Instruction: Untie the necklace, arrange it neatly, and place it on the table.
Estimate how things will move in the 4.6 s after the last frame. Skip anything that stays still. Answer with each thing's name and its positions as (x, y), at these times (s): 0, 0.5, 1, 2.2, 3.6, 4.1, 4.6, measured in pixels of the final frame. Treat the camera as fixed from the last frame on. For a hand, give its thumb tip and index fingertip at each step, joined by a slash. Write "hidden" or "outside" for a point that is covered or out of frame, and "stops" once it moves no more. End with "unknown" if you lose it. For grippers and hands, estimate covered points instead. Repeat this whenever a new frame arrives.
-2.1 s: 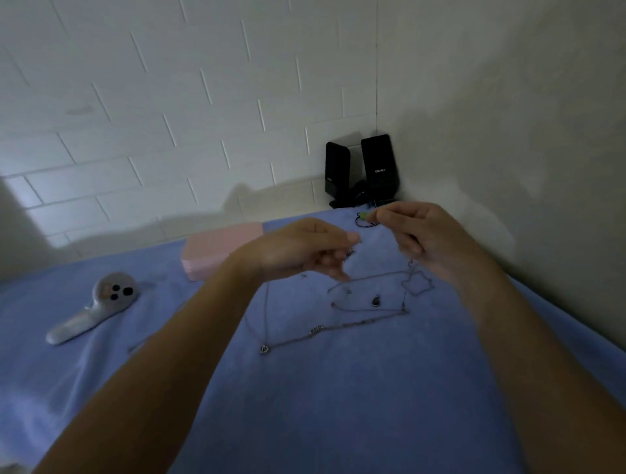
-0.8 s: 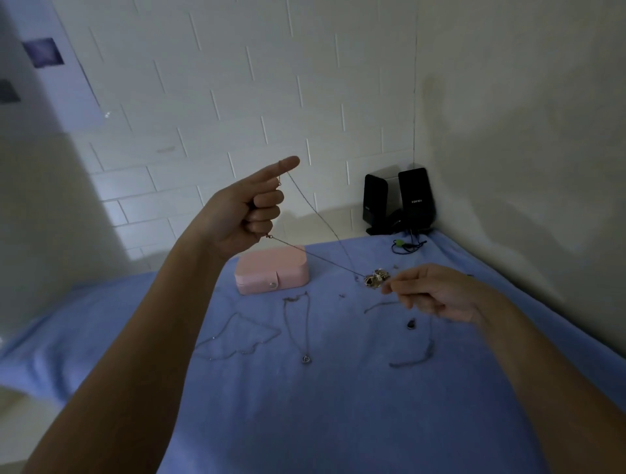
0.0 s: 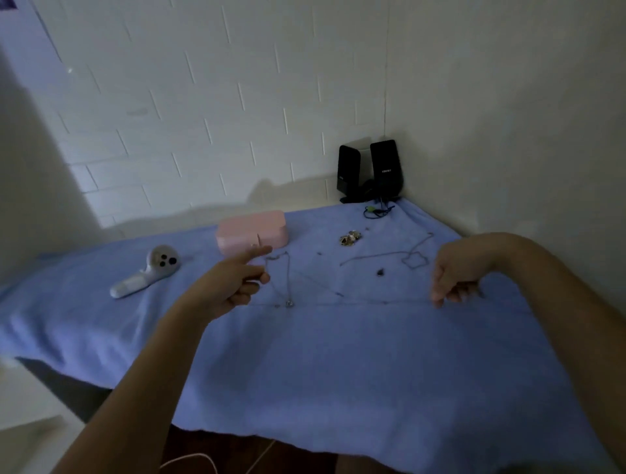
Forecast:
tangled silver chain necklace with charms: (340, 298) (332, 321) (360, 325) (357, 289) (336, 290) (327, 294) (343, 282)
left hand: (260, 266)/(271, 248) (243, 307)/(235, 296) (365, 327)/(353, 324) (338, 293)/(358, 292) (326, 280)/(332, 291) (310, 278)/(320, 292) (310, 279)/(326, 275)
right hand: (430, 300)/(441, 306) (353, 330)/(366, 334) (355, 328)/(358, 329) (350, 276)/(347, 269) (342, 276)/(337, 258) (361, 231)/(367, 254) (393, 216)/(398, 237)

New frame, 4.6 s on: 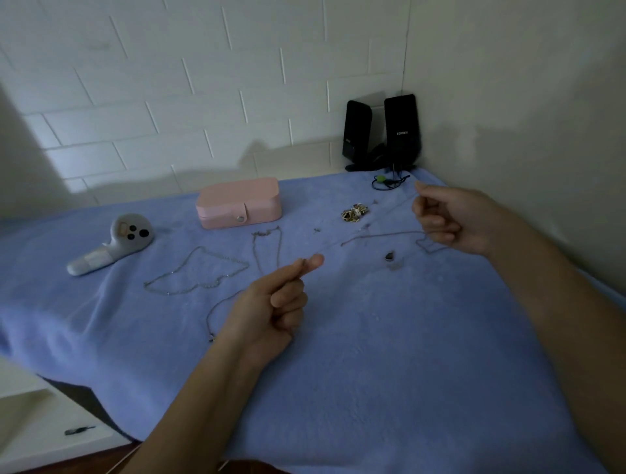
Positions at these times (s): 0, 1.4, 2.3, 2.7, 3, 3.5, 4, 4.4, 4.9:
tangled silver chain necklace with charms: (342, 268) (319, 274) (318, 296) (314, 302) (310, 296) (327, 300) (323, 297) (331, 299) (322, 305)
left hand: (299, 264)/(320, 260) (296, 255)/(306, 223) (323, 270)/(328, 260) (313, 280)/(330, 266) (325, 275)/(317, 293) (327, 271)/(323, 269) (311, 262)/(316, 256) (310, 257)/(314, 264) (316, 264)/(319, 271)
right hand: (411, 185)/(417, 213) (327, 272)/(324, 275) (322, 260)/(318, 260) (316, 264)/(305, 254) (321, 264)/(312, 262) (320, 259)/(326, 266) (322, 270)/(322, 262) (316, 269)/(318, 268) (317, 275)/(324, 273)

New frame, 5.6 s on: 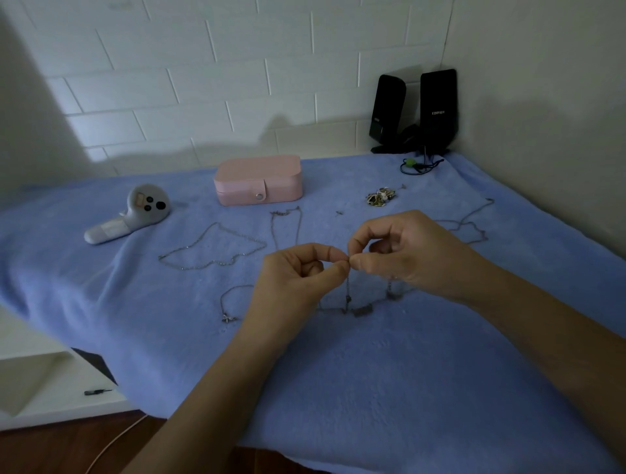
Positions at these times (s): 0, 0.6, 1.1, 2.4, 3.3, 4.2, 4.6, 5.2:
tangled silver chain necklace with charms: (348, 296) (346, 296) (340, 299) (347, 290) (351, 289) (353, 292) (349, 281) (350, 284)
left hand: (346, 259)/(349, 268) (345, 257)/(343, 269) (342, 257)/(341, 268) (344, 253)/(351, 267) (356, 255)/(358, 263) (357, 253)/(358, 260) (350, 249)/(350, 252) (348, 253)/(355, 250)
right hand: (350, 261)/(352, 264) (345, 256)/(351, 259) (349, 254)/(347, 268) (349, 248)/(351, 257) (349, 237)/(344, 250) (351, 240)/(345, 246) (360, 228)/(372, 220) (347, 245)/(356, 239)

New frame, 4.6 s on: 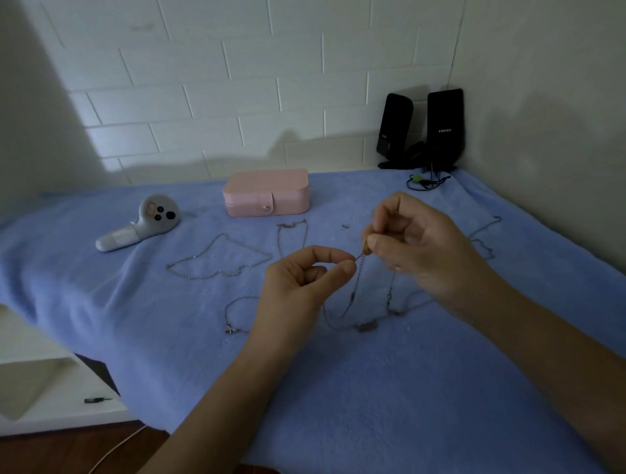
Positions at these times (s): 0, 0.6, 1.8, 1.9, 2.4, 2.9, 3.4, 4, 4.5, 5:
tangled silver chain necklace with charms: (353, 296) (354, 298) (357, 307) (348, 311) (349, 297) (348, 296) (338, 286) (320, 286) (332, 285) (330, 271)
left hand: (355, 264)/(355, 267) (353, 267)/(360, 264) (355, 270)/(355, 280) (352, 268)/(346, 281) (330, 264)/(334, 273) (345, 265)/(344, 287) (327, 242)/(356, 227) (304, 250)/(317, 207) (321, 255)/(341, 212) (327, 261)/(315, 201)
right hand: (366, 243)/(377, 236) (352, 260)/(361, 253) (353, 271)/(374, 254) (349, 278)/(363, 263) (350, 264)/(349, 269) (350, 253)/(350, 265) (358, 232)/(362, 258) (339, 271)/(330, 286) (330, 278)/(322, 286) (358, 239)/(349, 249)

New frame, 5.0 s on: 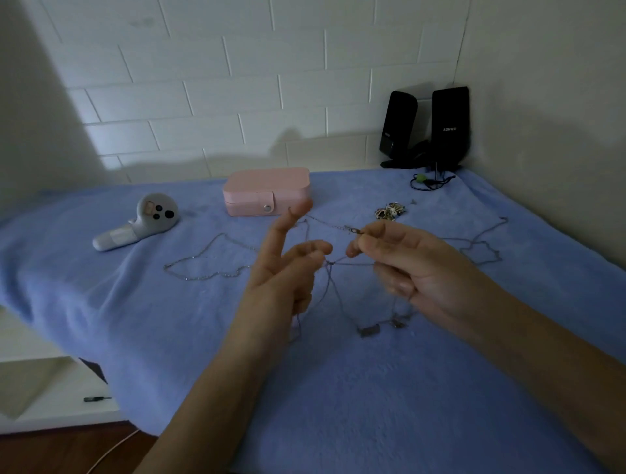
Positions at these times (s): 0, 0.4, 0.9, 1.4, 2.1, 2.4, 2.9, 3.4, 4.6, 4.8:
tangled silver chain necklace with charms: (332, 274) (348, 286) (342, 278) (348, 280) (356, 276) (326, 253) (305, 262) (277, 105) (355, 178) (374, 148)
left hand: (328, 263)/(317, 201) (351, 273)/(327, 201) (331, 279)/(320, 206) (358, 282)/(326, 205) (351, 263)/(357, 236) (294, 207)/(297, 232) (296, 250)/(261, 262) (292, 47)/(266, 86) (389, 176)/(358, 154) (395, 183)/(377, 114)
right hand: (361, 241)/(351, 252) (368, 231)/(363, 244) (370, 234)/(364, 240) (378, 225)/(367, 235) (434, 199)/(385, 194) (455, 178)/(416, 152) (447, 157)/(407, 137) outside (488, 1)/(373, 74) (484, 79)/(440, 58)

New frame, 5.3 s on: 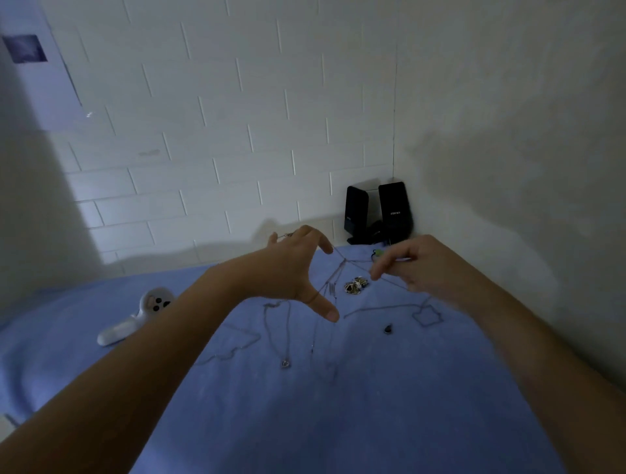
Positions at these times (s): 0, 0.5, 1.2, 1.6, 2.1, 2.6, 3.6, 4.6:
tangled silver chain necklace with charms: (335, 281) (338, 314) (397, 354) (416, 372) (412, 381) (403, 378) (376, 363) (353, 354)
left hand: (337, 318)/(333, 251) (337, 344)/(345, 273) (394, 390)/(403, 316) (398, 391)/(405, 319) (402, 394)/(398, 316) (405, 404)/(384, 308) (360, 359)/(363, 352) (351, 306)/(330, 335)
right hand: (382, 267)/(373, 279) (369, 326)/(349, 265) (428, 382)/(407, 308) (448, 371)/(437, 362) (412, 379)/(404, 379) (405, 372)/(400, 370) (378, 309)/(375, 319) (366, 311)/(366, 301)

